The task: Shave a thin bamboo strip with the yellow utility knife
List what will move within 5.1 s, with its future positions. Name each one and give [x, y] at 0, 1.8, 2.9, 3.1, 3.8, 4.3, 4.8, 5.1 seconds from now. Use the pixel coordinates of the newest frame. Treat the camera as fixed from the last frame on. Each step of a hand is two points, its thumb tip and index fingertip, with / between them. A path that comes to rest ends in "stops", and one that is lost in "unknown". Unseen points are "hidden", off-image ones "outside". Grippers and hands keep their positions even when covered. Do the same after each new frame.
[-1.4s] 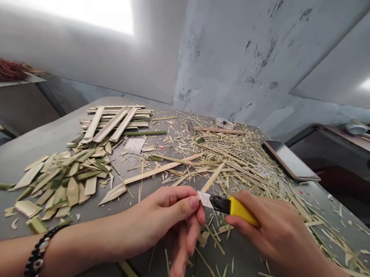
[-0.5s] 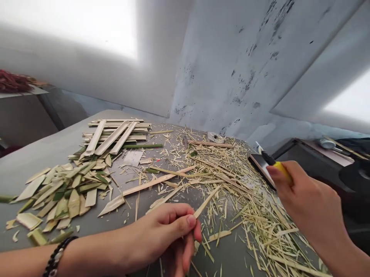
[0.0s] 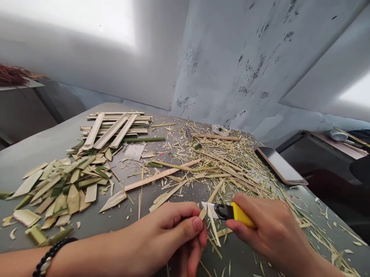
yellow utility knife: [237, 213] [298, 147] outside [289, 171] [300, 156] [235, 207] [279, 179] [237, 215]
thin tapered bamboo strip: [210, 202] [207, 209] [209, 210] [203, 202] [206, 188] [204, 207] [208, 208] [219, 209]
left hand: [211, 214]/[205, 243] [211, 225]/[203, 248] [213, 229]/[204, 248] [210, 218]/[208, 234] [203, 204]/[194, 230] [207, 209]/[192, 238] [209, 213]/[197, 240] [218, 231]/[199, 270]
right hand: [228, 227]/[237, 218] [292, 152]/[292, 166] outside/[338, 140] [290, 178]/[277, 185] [299, 158]/[307, 177] [229, 211]/[238, 206] [279, 189]/[282, 200] [240, 212]/[244, 207]

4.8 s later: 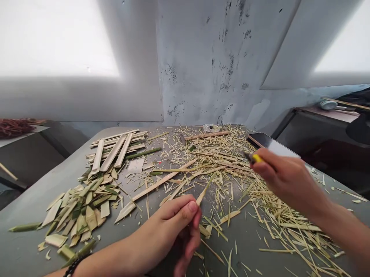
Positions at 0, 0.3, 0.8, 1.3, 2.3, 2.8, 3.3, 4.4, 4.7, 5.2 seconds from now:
yellow utility knife: [256, 158] [231, 198] [243, 179] [268, 143] [229, 167] [243, 179] [232, 173] [269, 145] [236, 182] [261, 149]
thin tapered bamboo strip: [201, 197] [206, 194] [204, 197] [211, 212] [201, 186] [199, 191] [215, 222] [201, 198] [197, 190] [207, 204]
left hand: [201, 200]/[197, 225] [205, 210]/[197, 244] [203, 200]/[201, 229] [214, 212]/[206, 247] [207, 202]/[202, 231] [196, 194]/[201, 220] [226, 235]/[210, 274] [195, 207]/[193, 229] [200, 192]/[197, 214] [208, 209]/[204, 242]
right hand: [254, 167]/[265, 176] [230, 194]/[239, 191] [243, 188]/[251, 191] [262, 148]/[276, 165] [231, 165]/[245, 170] [238, 189]/[242, 183] [233, 177]/[244, 183] [254, 148]/[270, 162] [230, 191]/[241, 190] [253, 156]/[265, 168]

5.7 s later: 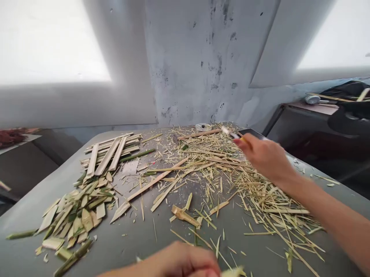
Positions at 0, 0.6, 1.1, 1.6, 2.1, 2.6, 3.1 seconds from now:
yellow utility knife: [240, 139] [211, 187] [208, 189] [209, 185] [249, 143] [207, 189] [221, 170]
thin tapered bamboo strip: [231, 272] [180, 187] [180, 180] [180, 181] [179, 179] [180, 184] [186, 185]
left hand: [194, 181]/[197, 200] [182, 183]/[183, 193] [179, 182]/[183, 195] [181, 181]/[183, 194] [181, 180]/[183, 194] [186, 182]/[184, 191] [190, 186]/[187, 198]
right hand: [235, 149]/[247, 160] [206, 195]/[213, 190] [203, 195]/[210, 194] [202, 192]/[214, 190] [235, 151]/[253, 157] [199, 196]/[209, 195] [216, 174]/[227, 179]

